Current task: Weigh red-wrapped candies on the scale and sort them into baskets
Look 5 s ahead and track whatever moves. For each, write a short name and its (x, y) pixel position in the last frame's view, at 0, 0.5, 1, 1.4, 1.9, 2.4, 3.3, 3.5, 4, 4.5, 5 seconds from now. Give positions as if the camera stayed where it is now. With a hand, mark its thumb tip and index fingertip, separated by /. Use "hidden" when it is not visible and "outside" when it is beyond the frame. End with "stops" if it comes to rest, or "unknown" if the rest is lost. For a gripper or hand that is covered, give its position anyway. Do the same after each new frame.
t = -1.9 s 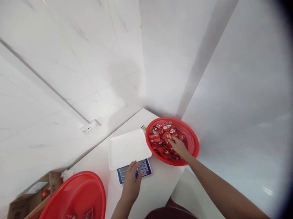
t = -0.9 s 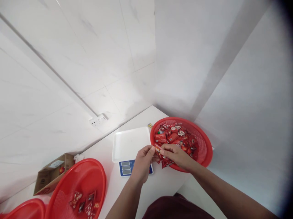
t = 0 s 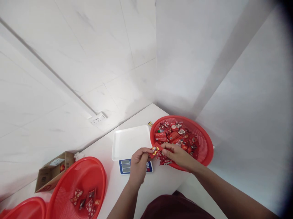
left hand: (148, 151)/(151, 152) (156, 154)/(152, 149) (155, 155)/(150, 144) (151, 149)/(151, 151) (147, 147)/(145, 152) (147, 149)/(145, 153) (147, 148)/(144, 153) (147, 149)/(145, 153) (148, 150)/(146, 153) stops
right hand: (160, 150)/(158, 152) (161, 150)/(164, 156) (160, 150)/(162, 153) (157, 150)/(157, 153) (157, 148)/(158, 153) (157, 148)/(157, 153) (158, 151)/(162, 156) (158, 152)/(161, 156) (159, 153)/(163, 157) stops

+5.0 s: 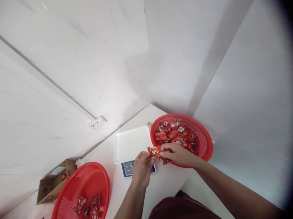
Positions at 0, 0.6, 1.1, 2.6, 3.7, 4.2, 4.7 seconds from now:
small red candy with yellow cartoon print: (154, 151) (155, 155) (151, 164) (138, 175) (131, 157) (126, 139) (126, 139)
red packet with white dots: (167, 161) (169, 165) (162, 178) (144, 197) (154, 198) (148, 182) (139, 174)
left hand: (150, 151)/(147, 155) (151, 155)/(148, 158) (144, 162)/(145, 165) (124, 178)/(125, 180) (123, 160)/(122, 159) (142, 173)/(150, 171) (142, 172)/(142, 170)
right hand: (160, 153)/(165, 157) (162, 157)/(167, 160) (155, 169)/(161, 172) (134, 185)/(138, 187) (145, 182)/(150, 186) (144, 171)/(146, 172) (143, 170)/(143, 166)

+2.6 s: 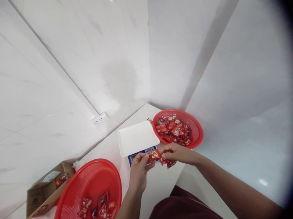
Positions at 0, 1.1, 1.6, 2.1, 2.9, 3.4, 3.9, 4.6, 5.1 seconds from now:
small red candy with yellow cartoon print: (154, 156) (140, 146) (132, 132) stops
red candy with white label: hidden hidden hidden hidden (150, 143) (138, 132) stops
small dark red candy: hidden hidden hidden hidden (156, 138) (156, 143) (151, 139) (149, 139) (149, 139)
red packet with white dots: (170, 164) (174, 167) (163, 160) (153, 157) (141, 158) (141, 163) (144, 164) (154, 166) (155, 164)
left hand: (148, 153)/(147, 158) (137, 147)/(135, 146) (157, 155)/(161, 154) (156, 154)/(154, 154) (137, 155)/(138, 158) (139, 161)/(139, 161) (143, 162)/(141, 163) (149, 164)/(150, 166) (150, 163)/(151, 167)
right hand: (160, 156)/(161, 159) (166, 155)/(168, 161) (160, 150)/(160, 153) (157, 152)/(155, 150) (153, 138)/(155, 136) (156, 142)/(157, 141) (154, 141)/(153, 136) (155, 164)/(156, 165) (157, 160)/(160, 162)

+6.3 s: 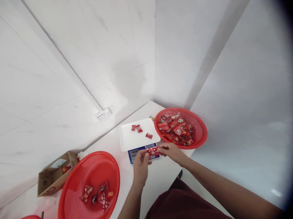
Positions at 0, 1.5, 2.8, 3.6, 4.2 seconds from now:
red packet with white dots: (153, 151) (136, 144) (133, 140) stops
large red cartoon snack packet: hidden hidden hidden (184, 130) (153, 147)
left hand: (148, 153)/(147, 152) (137, 141)/(137, 140) (153, 149)/(151, 148) (159, 146)/(158, 144) (150, 146)/(151, 144)
right hand: (157, 149)/(157, 152) (167, 146)/(166, 145) (178, 127)/(177, 128) (180, 125)/(182, 125) (160, 147)/(159, 146)

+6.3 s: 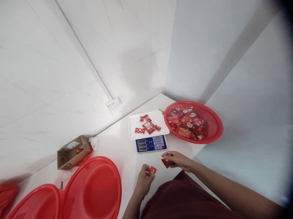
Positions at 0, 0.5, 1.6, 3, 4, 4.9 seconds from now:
small dark red candy: (157, 128) (157, 128) (157, 128) (157, 128) (145, 128) hidden
red packet with white dots: (140, 130) (140, 130) (140, 130) (132, 130) (118, 158) (118, 158)
large red cartoon snack packet: (149, 127) (149, 127) (149, 127) (137, 132) (110, 162) (110, 162)
orange-red candy with gold lettering: (153, 170) (165, 172) hidden hidden hidden hidden
dark red candy with gold emblem: (167, 162) (175, 177) hidden hidden hidden hidden
left hand: (153, 175)/(151, 172) (167, 175)/(163, 171) (129, 153)/(125, 144) (135, 129)/(133, 129) (145, 131)/(148, 125) (149, 122)/(149, 119)
right hand: (162, 155)/(162, 156) (163, 168)/(168, 174) (188, 129)/(188, 130) stops

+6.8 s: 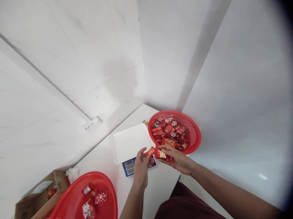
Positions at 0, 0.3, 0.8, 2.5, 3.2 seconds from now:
orange-red candy with gold lettering: (151, 152) (149, 153) (131, 145) stops
dark red candy with gold emblem: (162, 155) (163, 152) (161, 156) (135, 133) (135, 133)
left hand: (150, 155)/(146, 149) (151, 159)/(149, 151) (137, 154)/(134, 151) (150, 167)/(147, 164) (158, 156)/(153, 148)
right hand: (161, 150)/(161, 149) (161, 154)/(160, 149) (161, 156)/(161, 154) unknown

